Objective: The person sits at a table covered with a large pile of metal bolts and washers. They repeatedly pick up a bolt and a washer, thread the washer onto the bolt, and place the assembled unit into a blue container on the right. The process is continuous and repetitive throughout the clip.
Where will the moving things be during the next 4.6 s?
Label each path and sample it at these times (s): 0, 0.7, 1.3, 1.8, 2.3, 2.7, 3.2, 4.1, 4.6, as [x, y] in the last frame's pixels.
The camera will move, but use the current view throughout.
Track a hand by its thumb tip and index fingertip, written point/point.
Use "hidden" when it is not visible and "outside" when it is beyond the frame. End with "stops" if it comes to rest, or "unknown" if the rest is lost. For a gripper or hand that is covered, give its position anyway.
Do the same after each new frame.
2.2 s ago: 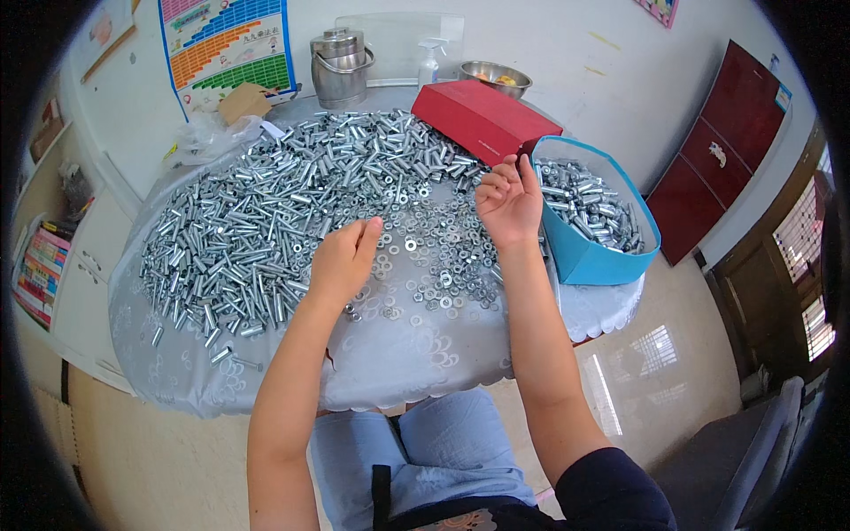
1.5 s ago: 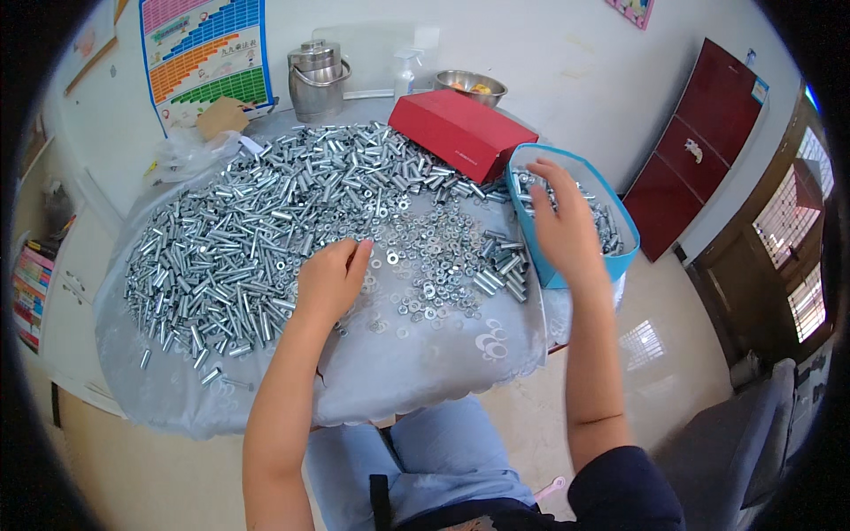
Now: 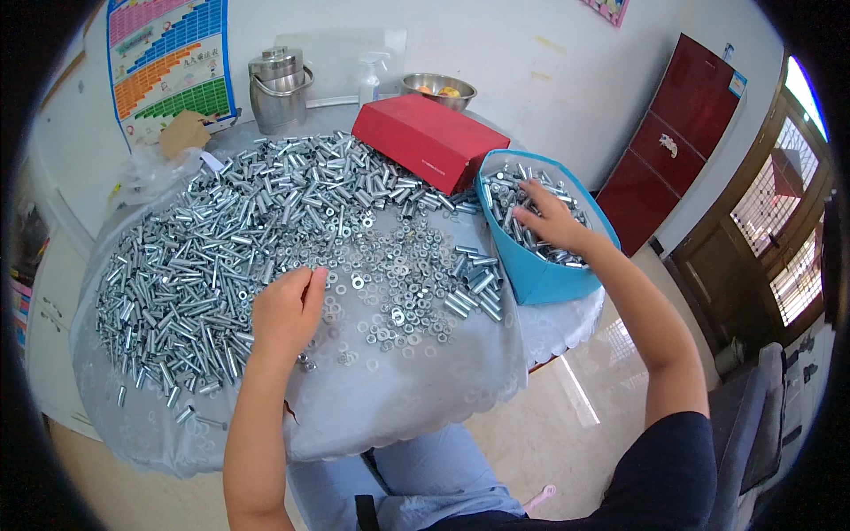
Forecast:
left hand: [319, 273]/[306, 294] [310, 268]/[297, 289] [302, 262]/[291, 283] [283, 252]/[282, 275] [291, 259]/[286, 281] stops
right hand: [517, 213]/[525, 185] [526, 207]/[528, 181] [554, 154]/[536, 152] [493, 179]/[493, 168] [503, 234]/[498, 208] [506, 216]/[506, 195] [501, 201]/[500, 197] [456, 268]/[470, 238] [446, 260]/[453, 250]

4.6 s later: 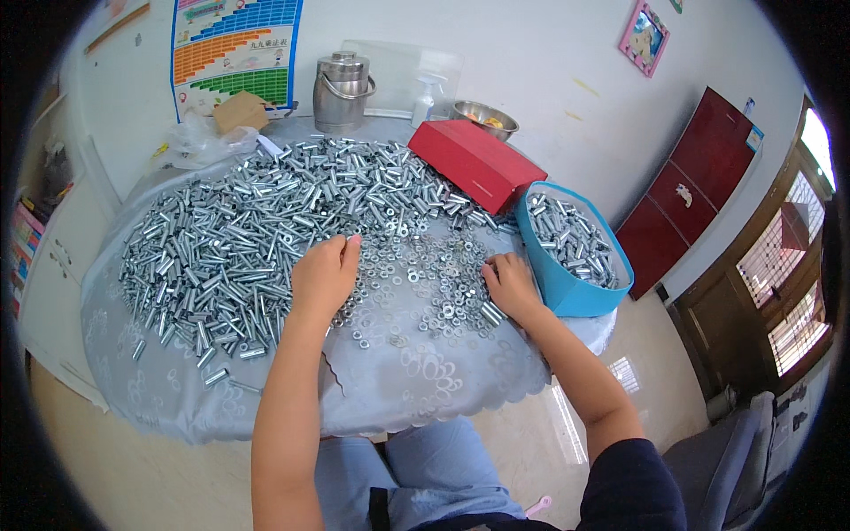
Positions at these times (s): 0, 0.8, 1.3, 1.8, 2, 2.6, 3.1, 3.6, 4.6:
silver threaded bolt: hidden hidden hidden hidden hidden hidden [348, 220] [367, 242] [389, 250]
silver metal sleeve: hidden hidden hidden hidden hidden [393, 270] [386, 278] [394, 246] [397, 245]
left hand: [356, 241]/[342, 260] [330, 249]/[319, 253] [305, 254]/[305, 250] [293, 260]/[284, 255] [308, 254]/[298, 246] [316, 253]/[311, 251] [351, 230]/[337, 197] [351, 230]/[350, 229] [383, 243]/[388, 248]
right hand: [485, 270]/[491, 263] [405, 254]/[403, 255] [401, 263]/[395, 251] [395, 276]/[390, 269] [396, 276]/[390, 269] [391, 277]/[390, 257] [386, 274]/[383, 259] [410, 242]/[407, 237] [414, 233]/[406, 233]

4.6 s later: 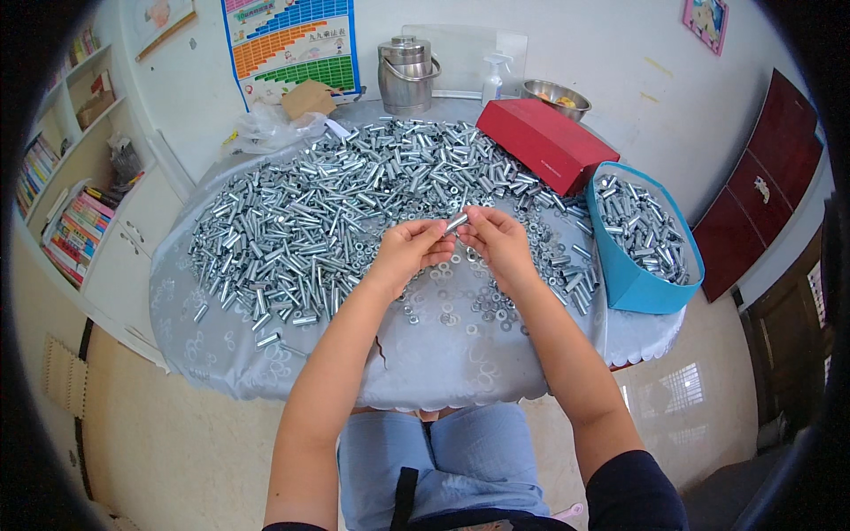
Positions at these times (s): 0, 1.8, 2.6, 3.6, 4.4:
silver threaded bolt: [448, 228] [437, 234] [431, 230] [426, 225] [437, 231]
silver metal sleeve: [456, 223] [437, 234] [431, 230] [426, 225] [436, 231]
flat metal washer: hidden hidden hidden [476, 245] [454, 225]
left hand: [441, 221]/[448, 226] [429, 215]/[420, 249] [425, 214]/[422, 246] [422, 210]/[412, 243] [429, 218]/[424, 248]
right hand: [472, 212]/[466, 212] [463, 234]/[463, 227] [453, 249]/[449, 224] [481, 251]/[479, 244] [464, 231]/[461, 223]

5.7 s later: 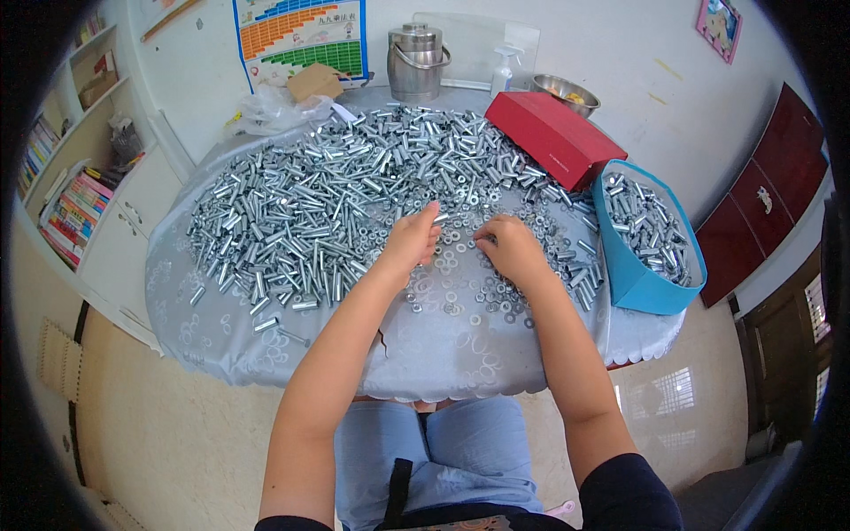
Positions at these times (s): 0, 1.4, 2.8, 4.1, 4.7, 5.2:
small metal washer: [477, 239] [463, 214] [456, 214] hidden hidden hidden
right hand: [483, 243]/[480, 240] [474, 217]/[469, 210] [470, 223]/[466, 210] [470, 234]/[471, 223] [462, 223]/[460, 211] [464, 220]/[459, 210]

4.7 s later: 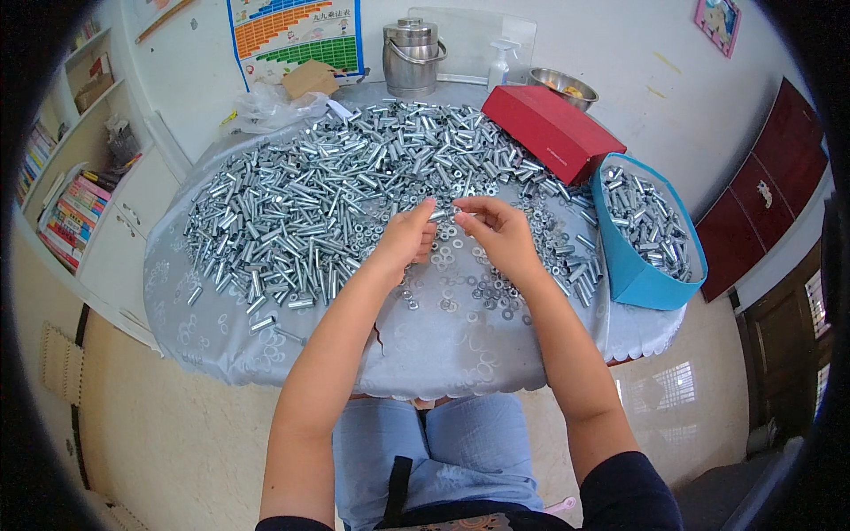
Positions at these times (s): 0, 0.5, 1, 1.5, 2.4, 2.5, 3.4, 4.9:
small hex nut: [453, 210] [453, 208] [461, 222] [460, 226] [458, 224] [457, 225] [446, 213] [449, 215]
left hand: [432, 197]/[415, 231] [432, 195]/[421, 231] [442, 201]/[429, 235] [444, 206]/[431, 239] [442, 207]/[432, 238] [444, 207]/[432, 239] [429, 197]/[413, 232] [431, 199]/[416, 231]
right hand: [458, 218]/[457, 206] [461, 215]/[455, 205] [462, 215]/[463, 241] [460, 209]/[470, 248] [480, 196]/[465, 239] [478, 198]/[466, 227] [464, 209]/[449, 216] [456, 220]/[452, 215]

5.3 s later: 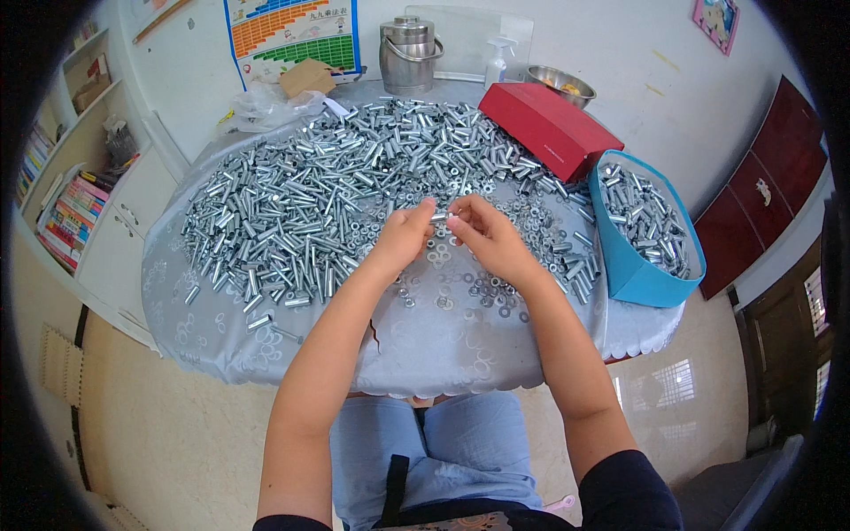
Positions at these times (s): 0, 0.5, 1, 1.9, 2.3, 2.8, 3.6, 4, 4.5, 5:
left hand: [429, 197]/[427, 234] [433, 197]/[426, 238] [442, 205]/[428, 240] [434, 197]/[432, 235] [430, 202]/[425, 227] [404, 212]/[386, 203] [396, 218]/[386, 205] [397, 216]/[385, 206] [391, 214]/[366, 200] [386, 218]/[371, 206]
right hand: [450, 224]/[451, 215] [452, 216]/[454, 228] [458, 207]/[466, 236] [623, 169]/[599, 154] [584, 170]/[577, 171] [543, 193]/[552, 195] [526, 226]/[529, 206] [493, 232]/[483, 214] [480, 233]/[479, 217] [485, 229]/[480, 215]

